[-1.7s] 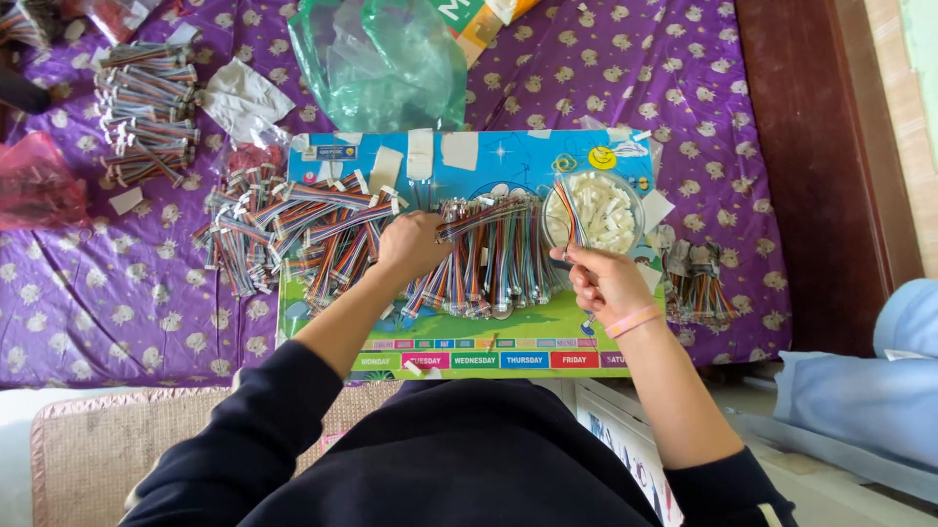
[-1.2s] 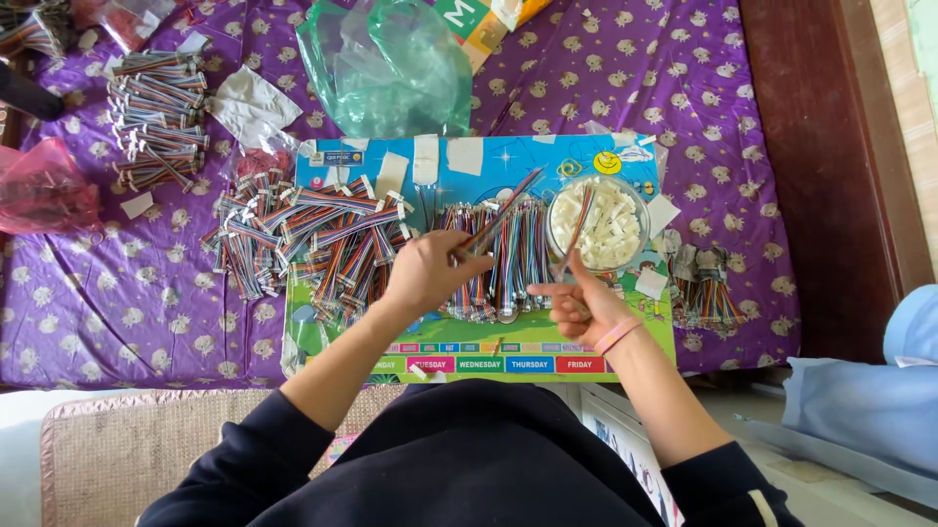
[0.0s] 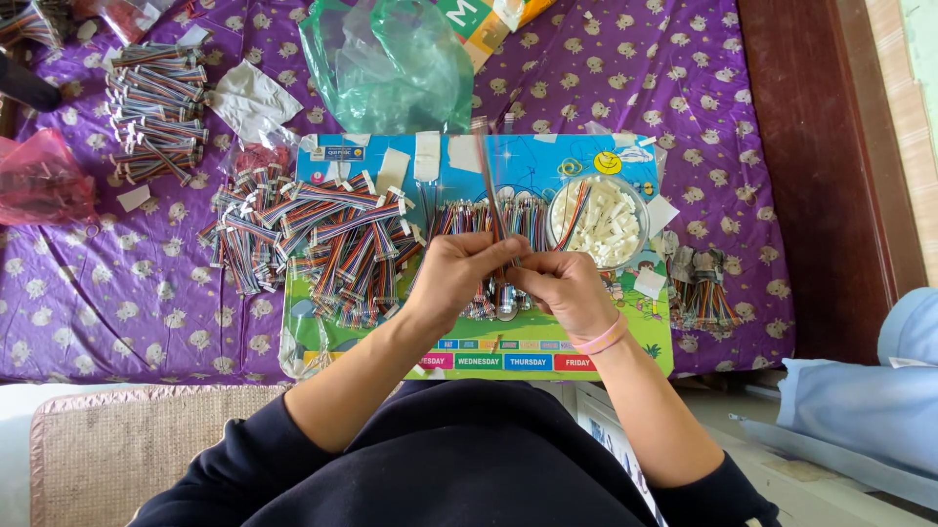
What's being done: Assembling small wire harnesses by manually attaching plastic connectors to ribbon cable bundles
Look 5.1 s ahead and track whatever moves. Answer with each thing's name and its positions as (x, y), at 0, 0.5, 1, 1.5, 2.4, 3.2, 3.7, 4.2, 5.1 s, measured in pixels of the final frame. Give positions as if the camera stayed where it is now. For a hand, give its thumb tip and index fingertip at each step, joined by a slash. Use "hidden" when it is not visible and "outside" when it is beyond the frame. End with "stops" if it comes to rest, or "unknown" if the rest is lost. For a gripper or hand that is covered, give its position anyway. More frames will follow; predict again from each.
multicolored ribbon cable: (491, 193) (485, 226) (505, 303) (505, 301) (498, 297) (498, 306) (498, 298) (493, 296) (485, 294)
left hand: (518, 239)/(524, 245) (480, 155)/(494, 163) (541, 260)/(546, 259) (539, 261)/(546, 262) (522, 254)/(524, 261) (540, 265)/(539, 269) (538, 255)/(532, 263) (531, 255)/(526, 260) (525, 252)/(526, 258)
right hand: (508, 275)/(508, 277) (508, 297)/(502, 303) (533, 217)/(529, 220) (534, 236)/(530, 226) (545, 233)/(536, 228) (532, 231)/(521, 228) (538, 221)/(529, 222) (533, 217)/(523, 238) (523, 209)/(509, 225)

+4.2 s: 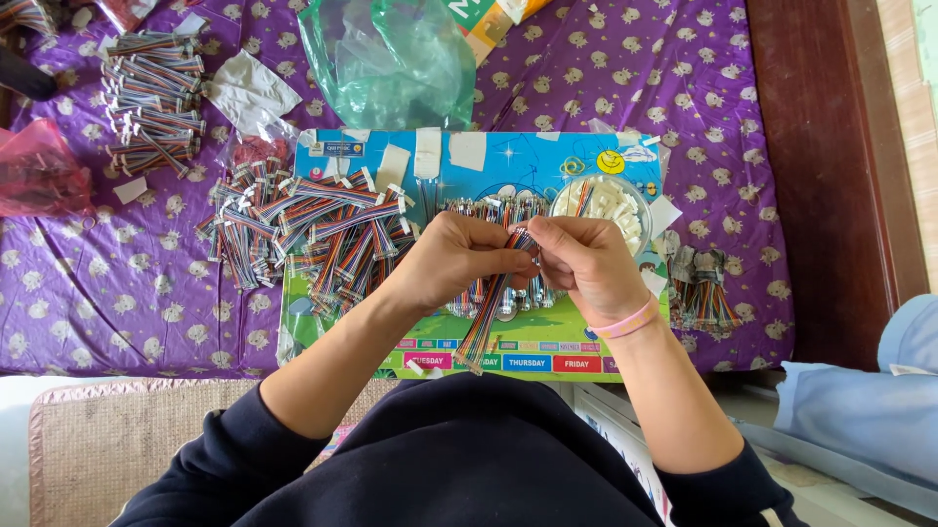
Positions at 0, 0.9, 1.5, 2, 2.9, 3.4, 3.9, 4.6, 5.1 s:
multicolored ribbon cable: (492, 302) (485, 300) (480, 299) (464, 301) (446, 286) (452, 300) (461, 309) (435, 300) (434, 294)
left hand: (532, 261)/(527, 266) (526, 258)/(527, 263) (518, 254)/(518, 263) (518, 258)/(519, 272) (506, 251)/(511, 255) (505, 279)/(511, 283) (513, 301)/(520, 301) (491, 293)/(497, 295) (491, 291)/(498, 291)
right hand: (534, 222)/(524, 243) (525, 215)/(510, 230) (523, 215)/(539, 268) (516, 226)/(502, 247) (533, 256)/(517, 227) (526, 269)/(515, 260) (511, 276)/(491, 267) (526, 274)/(510, 267) (524, 277)/(509, 266)

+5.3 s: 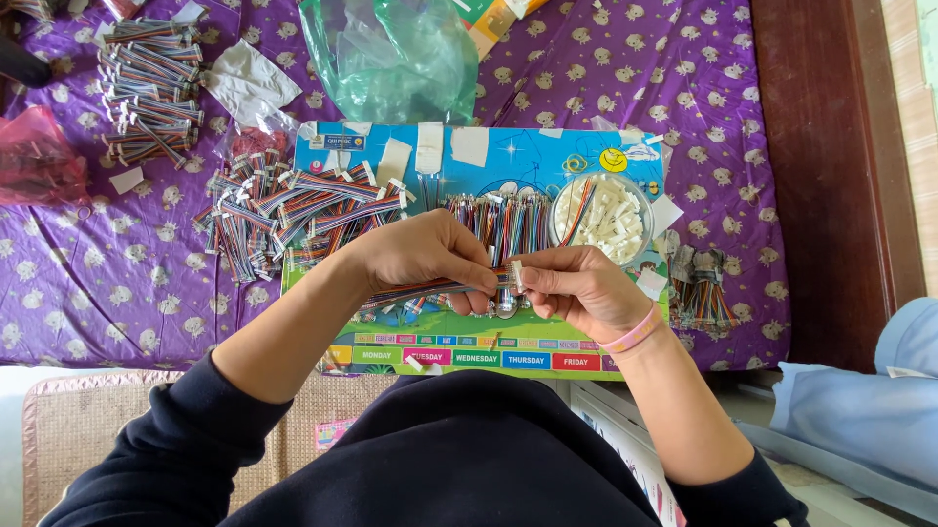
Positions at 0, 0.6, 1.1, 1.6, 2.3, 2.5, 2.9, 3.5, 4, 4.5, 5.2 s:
multicolored ribbon cable: (435, 290) (433, 288) (432, 289) (433, 292) (429, 295) (429, 296) (430, 296) (429, 299) (424, 305) (495, 282) (495, 271)
left hand: (495, 289)/(500, 289) (493, 288)/(498, 290) (493, 290)/(496, 292) (493, 287)/(495, 291) (490, 296)/(493, 301) (490, 299)/(494, 302) (495, 301)/(498, 305) (495, 299)/(494, 306) (494, 297)/(495, 306) (498, 296)/(500, 309) (496, 277)/(497, 302)
right hand: (526, 277)/(512, 265) (524, 280)/(513, 268) (521, 277)/(509, 269) (515, 276)/(507, 269) (514, 286)/(508, 275) (515, 289)/(509, 279) (520, 292)/(513, 283) (515, 294)/(509, 279) (514, 298)/(510, 286) (515, 290)/(510, 282) (511, 281)/(507, 271)

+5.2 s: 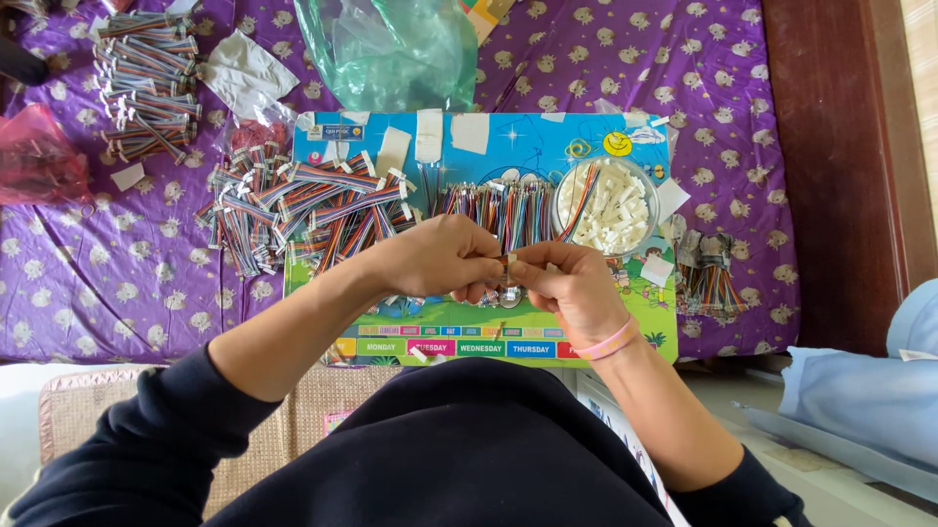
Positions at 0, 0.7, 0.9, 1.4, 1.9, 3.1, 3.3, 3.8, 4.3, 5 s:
multicolored ribbon cable: (582, 203) (582, 203) (582, 203) (576, 210) (540, 164) (484, 201) (487, 222) (482, 300) (458, 301) (494, 293)
multicolored ribbon cable: (497, 261) (492, 248) (490, 249) (429, 239) (366, 229) stops
small white plastic connector: (510, 262) (511, 247) (506, 250) (392, 179) stops
left hand: (499, 266)/(500, 292) (499, 253)/(479, 272) (494, 258)/(483, 281) (441, 208)/(443, 189) (535, 245)/(543, 243) (483, 163)/(497, 177) (474, 149)/(491, 160) (519, 257)/(517, 270) (508, 252)/(499, 272) (540, 243)/(534, 262)
right hand: (514, 270)/(510, 260) (514, 254)/(514, 245) (505, 258)/(504, 251) (551, 256)/(557, 265) (530, 253)/(523, 252) (516, 279)/(527, 296) (510, 293)/(516, 313) (513, 217)/(505, 225) (501, 227)/(495, 225) (532, 215)/(533, 224)

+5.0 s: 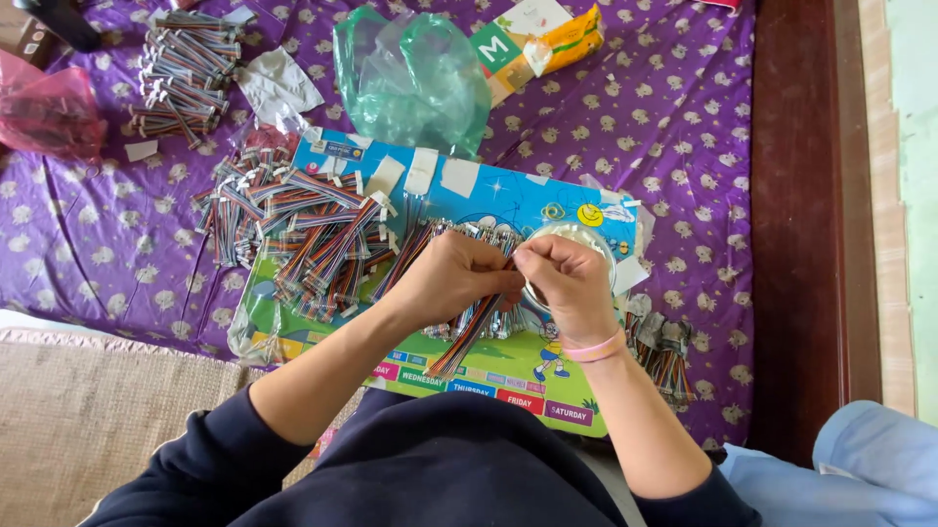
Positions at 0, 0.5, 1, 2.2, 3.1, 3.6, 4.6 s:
multicolored ribbon cable: (473, 322) (479, 320) (476, 329) (443, 322) (443, 281) stops
small white plastic connector: hidden hidden hidden (504, 288) (523, 267) stops
left hand: (522, 280)/(514, 298) (519, 272)/(516, 283) (525, 284)/(527, 292) (502, 316)/(505, 322) (502, 277)/(507, 285) (500, 282)/(505, 286) (503, 286)/(505, 288)
right hand: (518, 255)/(518, 263) (522, 244)/(515, 249) (520, 242)/(511, 251) (508, 297)/(500, 284) (534, 268)/(521, 260) (531, 270)/(519, 262) (527, 269)/(516, 254)

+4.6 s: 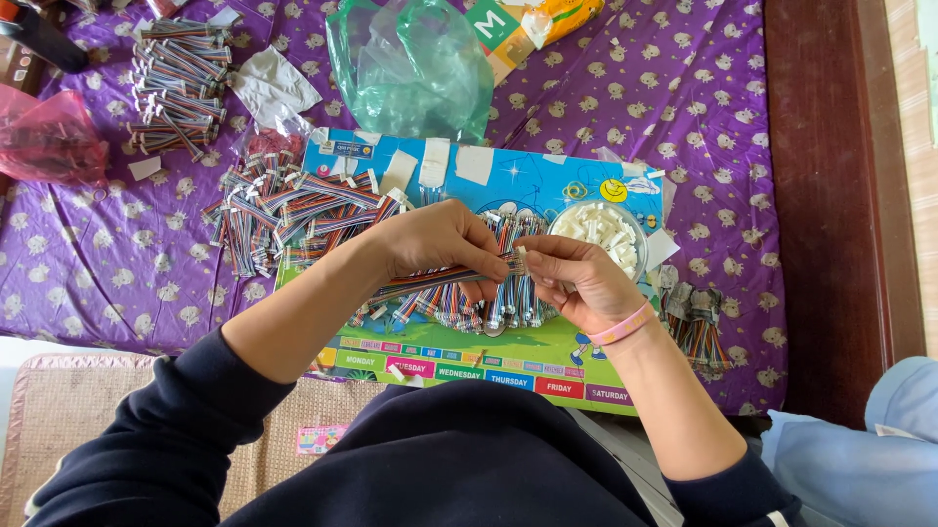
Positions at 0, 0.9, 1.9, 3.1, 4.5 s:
multicolored ribbon cable: (443, 277) (445, 280) (489, 255) (324, 212) (324, 212)
left hand: (503, 276)/(506, 278) (506, 268)/(509, 276) (503, 250)/(501, 267) (453, 277)/(441, 282) (465, 144)/(476, 148)
right hand: (529, 258)/(518, 243) (524, 258)/(519, 254) (529, 247)/(527, 243) (509, 257)/(501, 263) (506, 276)/(505, 284)

